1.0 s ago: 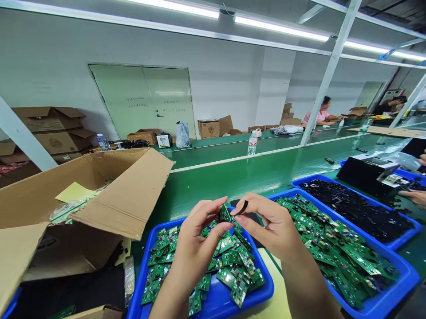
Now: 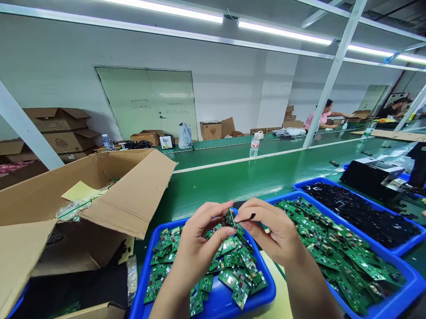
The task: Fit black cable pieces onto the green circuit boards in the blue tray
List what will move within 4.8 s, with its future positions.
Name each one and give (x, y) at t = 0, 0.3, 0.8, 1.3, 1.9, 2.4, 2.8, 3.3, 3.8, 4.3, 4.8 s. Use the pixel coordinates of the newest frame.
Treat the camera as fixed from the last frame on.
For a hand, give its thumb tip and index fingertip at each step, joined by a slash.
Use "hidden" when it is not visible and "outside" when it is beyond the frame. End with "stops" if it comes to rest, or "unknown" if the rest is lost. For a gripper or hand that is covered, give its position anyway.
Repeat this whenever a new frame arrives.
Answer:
green circuit board: (230, 218) (219, 212) (223, 214) (226, 219) (232, 217) (234, 220) (224, 210) (227, 213) (231, 216) (232, 216) (235, 219)
small black strip: (248, 217) (228, 224) (229, 222) (231, 220) (235, 216) (237, 219) (229, 213) (231, 215) (234, 215) (234, 212) (237, 214)
left hand: (235, 228)/(236, 204) (221, 219)/(220, 196) (222, 220)/(225, 202) (228, 229)/(226, 203) (232, 230)/(236, 207) (235, 235)/(240, 214) (230, 218)/(222, 195) (234, 223)/(226, 198) (231, 222)/(225, 198) (233, 221)/(226, 198) (231, 223)/(229, 202)
right hand: (242, 223)/(234, 225) (245, 226)/(236, 216) (231, 229)/(229, 220) (235, 232)/(229, 214) (239, 212)/(231, 212) (244, 211)/(238, 210) (236, 219)/(235, 221) (234, 218)/(235, 222) (240, 205)/(235, 206) (241, 202)/(235, 202) (244, 202)/(236, 202)

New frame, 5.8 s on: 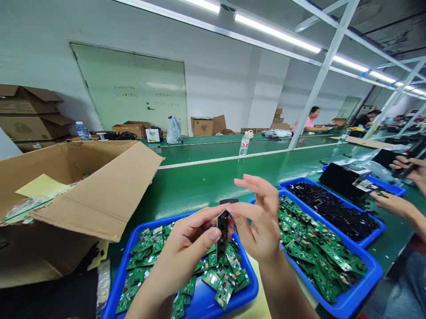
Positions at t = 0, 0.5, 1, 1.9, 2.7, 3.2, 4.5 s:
green circuit board: (222, 233) (215, 232) (214, 216) (212, 216) (215, 218) (215, 219) (210, 205)
small black strip: (224, 221) (216, 221) hidden hidden hidden hidden (211, 202)
left hand: (221, 230)/(228, 208) (205, 227)/(208, 210) (214, 228)/(212, 208) (213, 225)/(219, 206) stops
right hand: (237, 210)/(223, 213) (232, 212)/(213, 212) (221, 210)/(218, 196) (222, 217)/(218, 214) (221, 220)/(220, 223) (220, 223)/(222, 227) (208, 204)/(212, 209)

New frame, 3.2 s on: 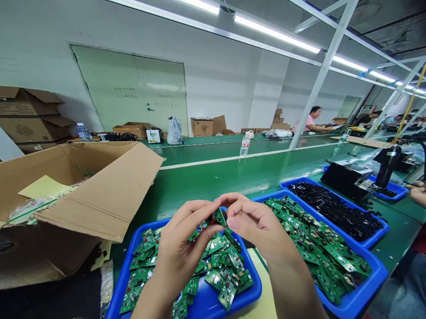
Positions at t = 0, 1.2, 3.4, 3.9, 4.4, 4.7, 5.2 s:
green circuit board: (220, 218) (214, 205) (209, 203) (216, 211) hidden hidden hidden
right hand: (226, 222)/(228, 226) (212, 203)/(217, 209) (209, 196)/(206, 191) (217, 189)/(215, 192) (286, 186)/(282, 189) (318, 220)/(320, 217) (273, 236)/(268, 227)

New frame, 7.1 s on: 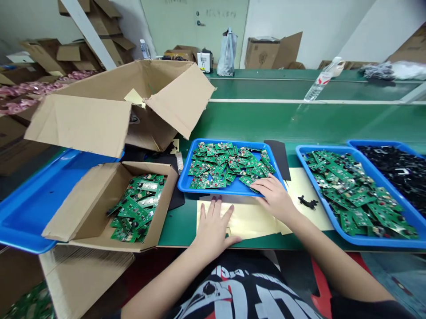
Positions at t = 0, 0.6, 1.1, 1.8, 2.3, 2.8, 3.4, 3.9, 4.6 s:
stack of yellow backing sheets: (243, 219) (250, 218) (246, 223) (244, 225) (252, 225) (241, 228) (233, 233) (239, 231) (236, 233)
left hand: (239, 243)/(232, 209) (229, 218)/(217, 204) (233, 229)/(227, 207) (223, 210)/(219, 204) (242, 220)/(232, 210) (222, 226)/(211, 215) (216, 237)/(204, 225) (216, 241)/(207, 227) (218, 245)/(210, 230)
right hand: (254, 193)/(249, 189) (253, 190)/(249, 186) (254, 194)/(249, 185) (262, 233)/(259, 216) (259, 231)/(264, 211) (283, 218)/(288, 202) (268, 239)/(272, 218) (282, 250)/(290, 239) (290, 251)/(282, 260)

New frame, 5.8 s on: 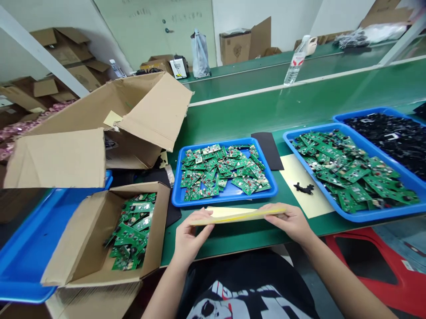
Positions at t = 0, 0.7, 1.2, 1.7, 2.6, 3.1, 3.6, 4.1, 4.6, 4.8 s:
stack of yellow backing sheets: (236, 215) (240, 225) (17, 55) hidden hidden hidden hidden hidden hidden hidden
black foam sheet: (268, 150) (268, 150) (268, 150) (268, 150) (272, 138) (274, 115) (241, 217) (234, 250) (241, 250) (242, 249)
left hand: (215, 222)/(208, 221) (207, 231)/(204, 232) outside (107, 75)/(92, 68) (213, 199)/(217, 200) (229, 195)/(220, 174) (219, 214)/(218, 193) (218, 223)/(222, 234) (220, 226)/(223, 242) (219, 226)/(220, 242)

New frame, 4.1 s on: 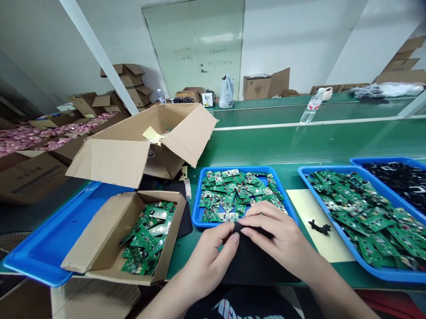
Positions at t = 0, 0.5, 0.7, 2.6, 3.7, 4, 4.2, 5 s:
black foam sheet: (256, 259) (260, 266) (260, 266) (238, 249) stops
small black strip: hidden hidden hidden hidden (260, 158) (258, 161) (256, 163) (252, 160)
green circuit board: hidden hidden hidden hidden (243, 170) (256, 176) (249, 172) (248, 170)
left hand: (239, 236)/(241, 248) (239, 241)/(240, 258) (237, 240)/(237, 257) (206, 221)/(205, 223) (237, 174)/(230, 180) (252, 177)/(242, 179) (248, 162)/(241, 168) (250, 161)/(260, 167)
right hand: (246, 228)/(237, 227) (240, 230)/(242, 240) (238, 229)/(240, 239) unknown

